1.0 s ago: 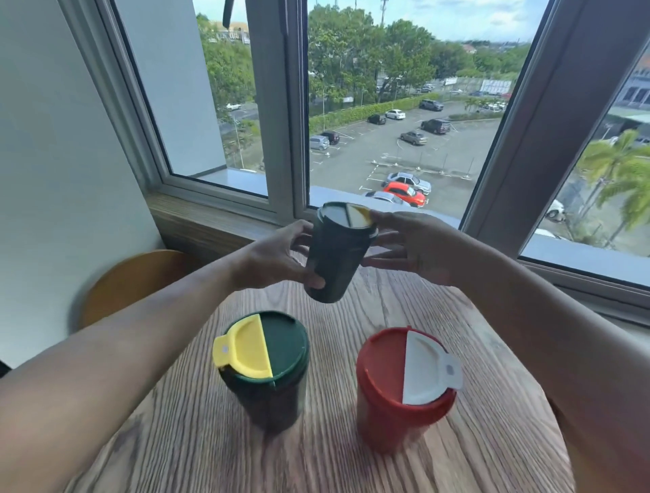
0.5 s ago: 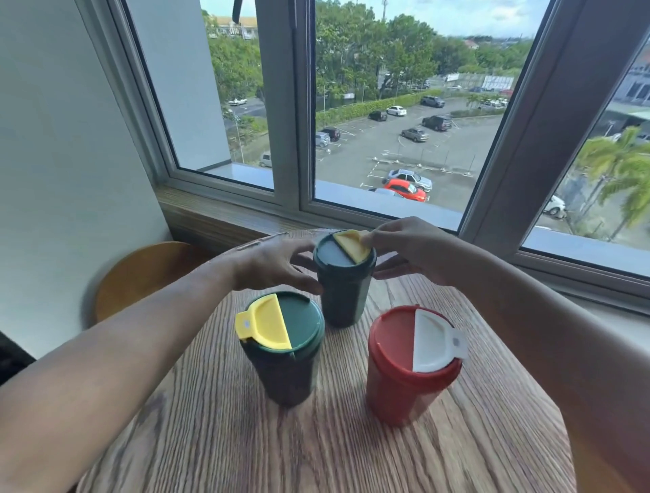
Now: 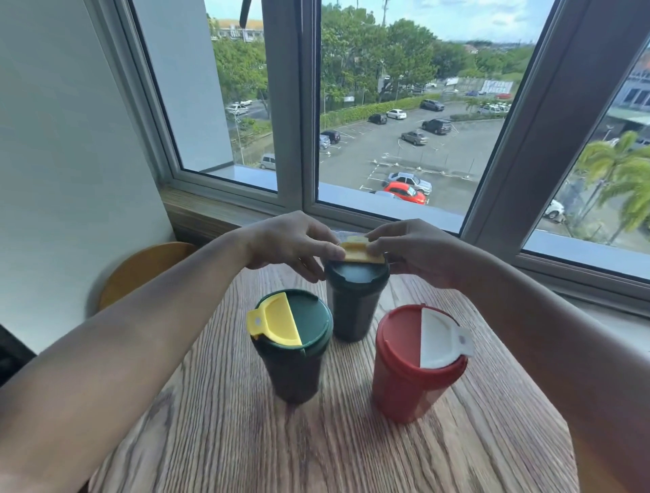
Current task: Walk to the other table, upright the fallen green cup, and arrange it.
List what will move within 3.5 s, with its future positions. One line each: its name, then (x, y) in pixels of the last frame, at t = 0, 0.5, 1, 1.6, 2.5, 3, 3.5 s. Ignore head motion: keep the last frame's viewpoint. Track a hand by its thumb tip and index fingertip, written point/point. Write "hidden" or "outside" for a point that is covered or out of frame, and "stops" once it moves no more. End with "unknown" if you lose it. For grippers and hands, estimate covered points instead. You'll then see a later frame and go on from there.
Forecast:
green cup with yellow lid flap: (355, 288) (341, 296) (343, 298) (337, 308) stops
red cup with white lid flap: (416, 362) (416, 362) (416, 362) (416, 362) (378, 360) stops
left hand: (343, 254)/(344, 256) (327, 264)/(328, 260) (328, 268)/(328, 262) (279, 255)/(285, 256) (291, 390)/(277, 302) (302, 387)/(282, 305) (302, 384)/(279, 299)
right hand: (368, 254)/(360, 247) (351, 258)/(347, 253) (349, 258)/(348, 256) (413, 333)/(414, 305) (362, 398)/(391, 327) (365, 394)/(398, 327) (362, 393)/(399, 329)

